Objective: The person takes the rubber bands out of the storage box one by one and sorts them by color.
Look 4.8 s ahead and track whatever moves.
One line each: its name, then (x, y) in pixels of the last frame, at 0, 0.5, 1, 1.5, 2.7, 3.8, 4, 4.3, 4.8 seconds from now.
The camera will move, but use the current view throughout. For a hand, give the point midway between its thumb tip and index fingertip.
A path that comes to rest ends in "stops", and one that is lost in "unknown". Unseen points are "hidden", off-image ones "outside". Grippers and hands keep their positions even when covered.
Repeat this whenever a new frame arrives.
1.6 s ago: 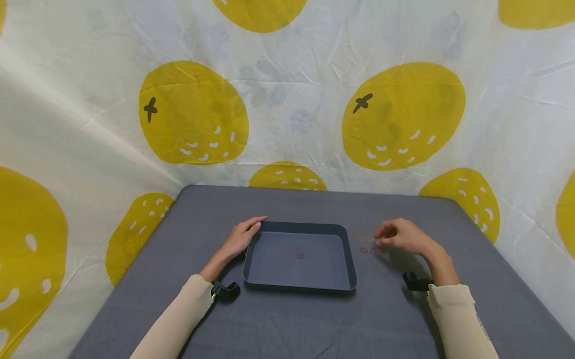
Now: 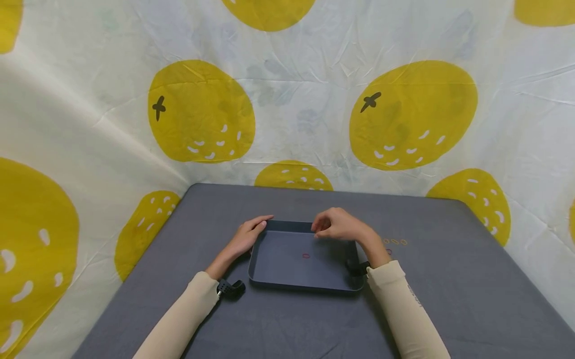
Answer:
red rubber band: (306, 256) (306, 256) (306, 256) (306, 254) (304, 249) (320, 238) (330, 236) (348, 235) (382, 239)
right hand: (320, 237) (309, 248) (314, 256) (315, 256) (311, 250) (325, 239) (336, 236) (354, 235) (388, 238)

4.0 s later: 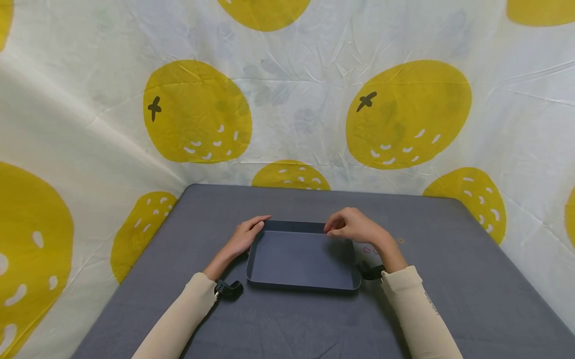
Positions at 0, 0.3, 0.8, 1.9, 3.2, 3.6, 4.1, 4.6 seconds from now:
red rubber band: (327, 235) (345, 234) (379, 238) (395, 251) stops
right hand: (333, 235) (351, 234) (385, 237) (402, 251) (401, 253) (402, 253) (400, 244) (400, 242)

